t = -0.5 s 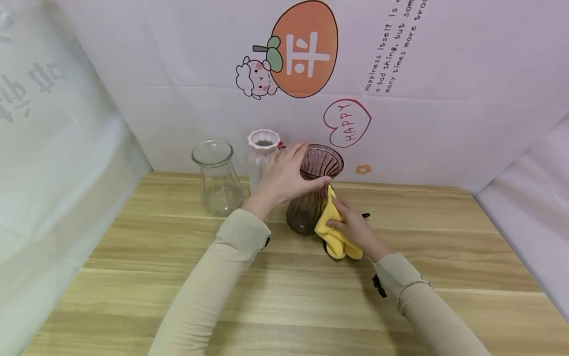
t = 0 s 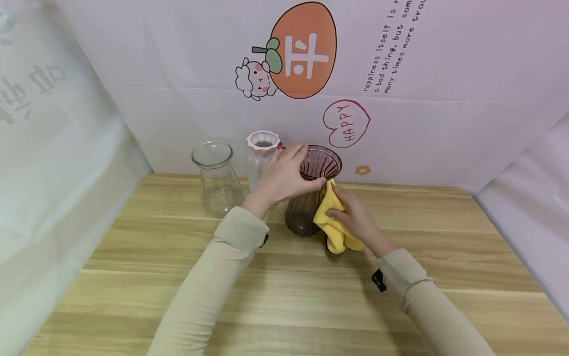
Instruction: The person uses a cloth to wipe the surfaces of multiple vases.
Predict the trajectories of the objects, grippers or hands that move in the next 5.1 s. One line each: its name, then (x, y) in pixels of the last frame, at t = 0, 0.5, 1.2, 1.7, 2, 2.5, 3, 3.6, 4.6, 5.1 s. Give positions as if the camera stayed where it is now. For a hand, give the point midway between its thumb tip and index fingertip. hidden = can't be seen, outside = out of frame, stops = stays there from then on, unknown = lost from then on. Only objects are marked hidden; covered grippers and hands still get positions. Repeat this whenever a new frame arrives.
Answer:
right hand: (335, 197) (332, 202) (333, 209) (332, 194) (329, 201) (331, 210) (331, 193) (329, 208) (330, 192) (329, 206)

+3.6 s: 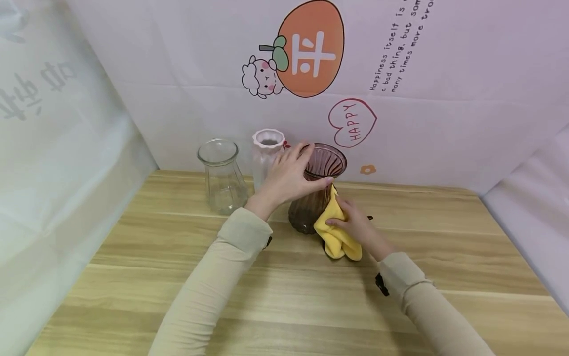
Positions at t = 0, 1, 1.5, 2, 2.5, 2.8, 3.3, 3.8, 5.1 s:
yellow cloth: (335, 227) (334, 214) (334, 225) (336, 220) (333, 216) (333, 225) (336, 221) (335, 211) (334, 212)
right hand: (334, 207) (335, 191) (334, 205) (336, 199) (332, 196) (335, 204) (334, 200) (336, 189) (338, 187)

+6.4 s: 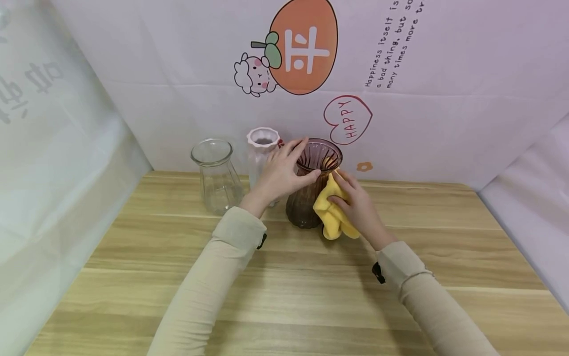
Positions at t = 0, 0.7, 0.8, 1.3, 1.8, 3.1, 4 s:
right hand: (337, 185) (337, 192) (338, 188) (337, 197) (339, 191) (342, 183) (340, 195)

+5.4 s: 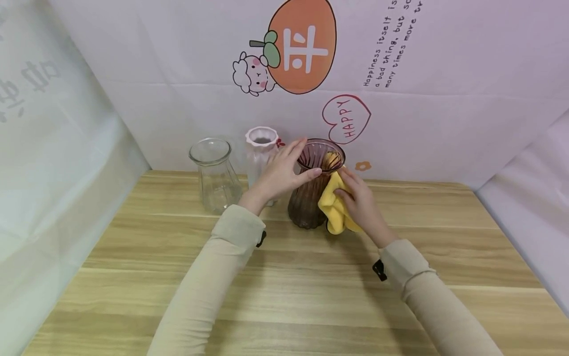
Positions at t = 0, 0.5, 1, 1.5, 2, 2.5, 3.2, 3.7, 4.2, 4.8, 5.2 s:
purple ribbed glass vase: (313, 186) (313, 186) (312, 185) (311, 185) (312, 185) (313, 186) (314, 185) (314, 185) (314, 185) (319, 182) (322, 178)
yellow cloth: (336, 203) (338, 215) (337, 211) (336, 211) (338, 215) (337, 203) (339, 214) (336, 204) (339, 216) (347, 209) (351, 206)
left hand: (318, 153) (320, 153) (322, 154) (321, 154) (321, 154) (319, 154) (319, 152) (318, 153) (319, 153) (326, 148) (330, 143)
right hand: (342, 180) (339, 195) (339, 188) (338, 188) (339, 194) (342, 179) (340, 192) (341, 182) (340, 197) (352, 192) (358, 191)

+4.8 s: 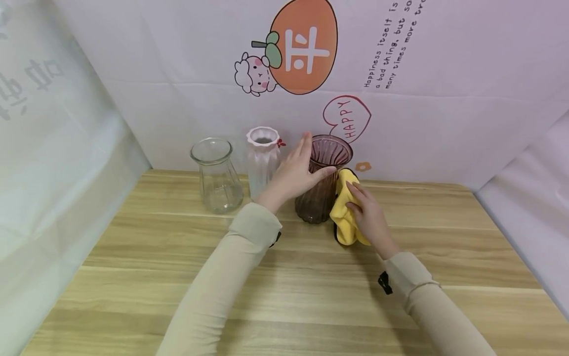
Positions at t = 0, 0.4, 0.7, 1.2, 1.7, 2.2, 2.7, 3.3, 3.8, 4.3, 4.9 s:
yellow cloth: (347, 209) (351, 207) (350, 206) (348, 206) (344, 219) (338, 235) (328, 239) (314, 226) (307, 216) (301, 207) (299, 201)
white ribbed vase: (263, 165) (263, 165) (263, 165) (263, 165) (263, 165) (266, 175) (268, 173) (268, 173) (270, 177) (272, 182) (275, 190)
left hand: (327, 148) (330, 144) (332, 141) (329, 137) (281, 129) (274, 135) (271, 135) (273, 136) (275, 142) (280, 147) (285, 156)
right hand: (353, 192) (358, 191) (356, 190) (354, 190) (348, 199) (338, 212) (324, 217) (314, 208) (309, 198) (305, 189) (304, 182)

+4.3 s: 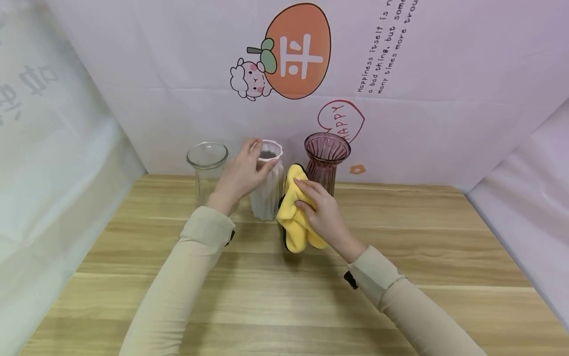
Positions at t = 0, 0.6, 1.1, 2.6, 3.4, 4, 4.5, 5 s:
yellow cloth: (296, 210) (295, 203) (293, 203) (289, 216) (291, 221) (291, 222) (291, 219) (292, 207)
white ribbed vase: (267, 184) (270, 191) stops
left hand: (275, 150) (280, 159) (284, 164) (280, 159) (278, 160) (284, 166) stops
right hand: (301, 191) (300, 185) (298, 188) (296, 202) (297, 207) (297, 209) (297, 204) (299, 192)

